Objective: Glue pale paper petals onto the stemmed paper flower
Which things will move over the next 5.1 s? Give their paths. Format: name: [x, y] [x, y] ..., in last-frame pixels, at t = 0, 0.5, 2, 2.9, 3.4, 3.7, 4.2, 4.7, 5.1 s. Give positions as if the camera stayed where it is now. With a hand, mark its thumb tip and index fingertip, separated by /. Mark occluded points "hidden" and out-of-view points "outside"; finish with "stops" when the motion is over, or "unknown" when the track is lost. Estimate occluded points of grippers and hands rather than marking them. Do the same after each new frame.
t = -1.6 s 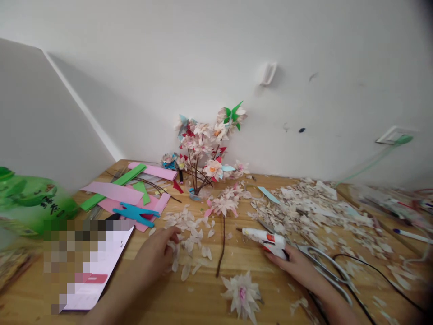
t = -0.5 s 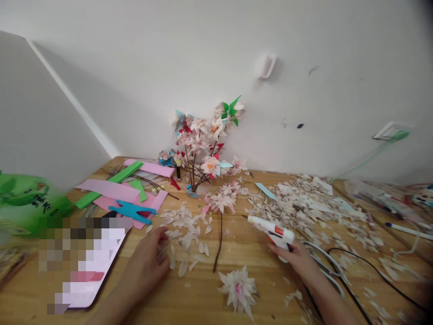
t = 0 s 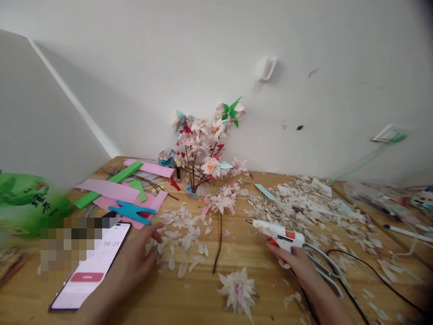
white hot glue gun: [281, 235] [279, 234] [253, 264] [252, 262] [249, 263] stops
left hand: [149, 248]/[162, 226] [150, 257]/[172, 238] [195, 254]/[194, 232] stops
right hand: [268, 241]/[266, 242] [267, 242]/[265, 242] [245, 281]/[238, 274] [245, 277]/[241, 264] [243, 279]/[242, 273] [245, 282]/[243, 273] [244, 281]/[244, 275] [244, 279]/[242, 269] [246, 281]/[242, 263]

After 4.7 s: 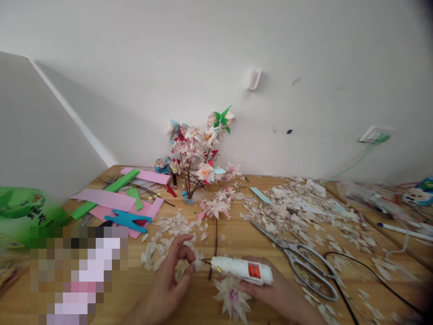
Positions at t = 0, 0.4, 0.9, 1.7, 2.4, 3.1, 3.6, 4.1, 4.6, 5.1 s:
white hot glue gun: [244, 270] [244, 271] [243, 272] [248, 269] [255, 240] stops
pale paper flower with pink center: [233, 296] [233, 296] [233, 296] [233, 296] [233, 296] [233, 296] [227, 307] [228, 297] [231, 287] [236, 280]
pale paper petal: [197, 262] [197, 260] [197, 259] [195, 258] [185, 242] [182, 248] [187, 248] [188, 248] [190, 252] [199, 260]
left hand: [189, 261]/[190, 238] [190, 260]/[191, 238] [190, 259]/[191, 237] [188, 254]/[187, 233] [180, 240]/[178, 228] [178, 241]/[178, 231] [185, 245]/[180, 227] [185, 245]/[179, 232] [184, 247]/[179, 232] [196, 261]/[191, 242]
right hand: [238, 284]/[238, 274] [240, 287]/[237, 268] [239, 288]/[239, 279] [242, 282]/[239, 269] [252, 251]/[249, 240] [248, 292]/[227, 253] [244, 300]/[216, 262] [226, 299]/[218, 252] [226, 289]/[229, 280] [232, 276]/[237, 271]

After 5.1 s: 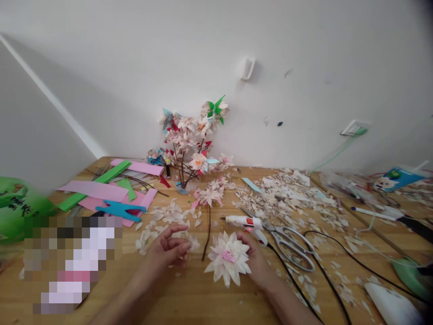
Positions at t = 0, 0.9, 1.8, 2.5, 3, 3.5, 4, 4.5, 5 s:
pale paper flower with pink center: [227, 258] [221, 276] [220, 276] [219, 267] [219, 268] [219, 267] [220, 268] [219, 268] [219, 262]
left hand: [190, 243]/[185, 228] [199, 264]/[197, 240] [192, 250]/[199, 240] [193, 252]/[201, 239] [190, 247]/[203, 241] [194, 254]/[205, 243] [193, 272]/[199, 230] [184, 276]/[195, 228] [181, 242]/[180, 222]
right hand: [224, 255]/[228, 252] [217, 273]/[226, 276] [216, 273]/[227, 276] [217, 264]/[226, 269] [218, 264]/[224, 269] [216, 263]/[224, 269] [216, 264]/[226, 271] [217, 262]/[223, 270] [219, 254]/[222, 261]

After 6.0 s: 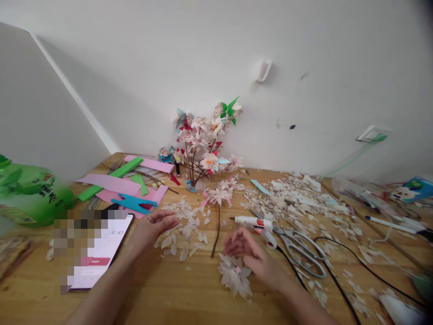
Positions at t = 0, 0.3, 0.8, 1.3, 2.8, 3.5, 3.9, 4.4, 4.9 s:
white hot glue gun: [257, 224] [257, 224] [257, 224] [257, 224] [257, 224] [257, 225] [273, 216] [263, 222] [262, 225]
pale paper flower with pink center: [235, 274] [234, 268] [218, 261] [218, 271] [205, 239] [215, 268] stops
left hand: [176, 216]/[172, 213] [180, 220]/[175, 212] [183, 219]/[182, 215] [223, 260]/[221, 261] [200, 234]/[201, 234] [174, 224]/[184, 219] [169, 220]/[168, 205] [174, 224]/[178, 215] [180, 215]/[194, 204]
right hand: [244, 262]/[234, 245] [237, 237]/[235, 240] [253, 218]/[211, 217] [238, 221]/[209, 216] [328, 226]/[324, 237] [253, 237]/[251, 226] [265, 226]/[261, 221] [252, 231]/[249, 227] [251, 235]/[247, 229]

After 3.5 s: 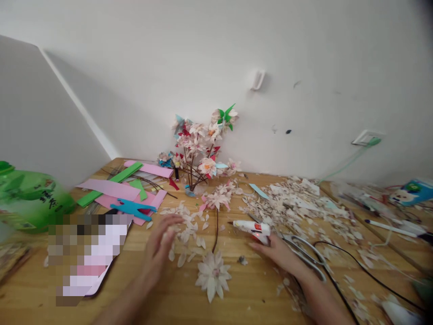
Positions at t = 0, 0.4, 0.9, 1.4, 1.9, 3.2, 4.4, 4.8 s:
white hot glue gun: [255, 229] [270, 220] [259, 225] [259, 228] [256, 226] [240, 246] stops
pale paper petal: hidden hidden hidden hidden [187, 215] [199, 239] stops
left hand: [172, 228]/[182, 223] [167, 224]/[167, 210] [172, 229]/[176, 220] [179, 220]/[192, 209] [183, 216]/[184, 204] [195, 239]/[194, 225] stops
right hand: [251, 242]/[249, 230] [263, 230]/[260, 225] [250, 235]/[248, 231] [248, 240]/[245, 233] [246, 236]/[243, 231] [234, 258]/[235, 258] stops

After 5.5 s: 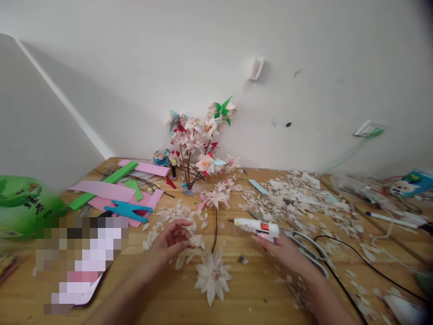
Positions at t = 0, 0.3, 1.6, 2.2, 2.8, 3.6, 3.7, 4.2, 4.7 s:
pale paper flower with pink center: [213, 275] [213, 275] [231, 254] [229, 255] [220, 272] [222, 274] stops
pale paper petal: [196, 241] [190, 233] [190, 230] [190, 231] [193, 238] [213, 258] [213, 259] [211, 266] hidden
left hand: [189, 241]/[190, 226] [185, 237]/[185, 222] [186, 233]/[182, 220] [186, 233]/[181, 221] [186, 235]/[185, 219] [194, 276]/[223, 271] [193, 277]/[222, 272] [186, 294]/[221, 257] [193, 292]/[226, 258]
right hand: [252, 237]/[248, 231] [250, 237]/[248, 225] [226, 239]/[221, 258] [226, 241]/[219, 262] [218, 258]/[223, 258] [225, 261]/[225, 269] stops

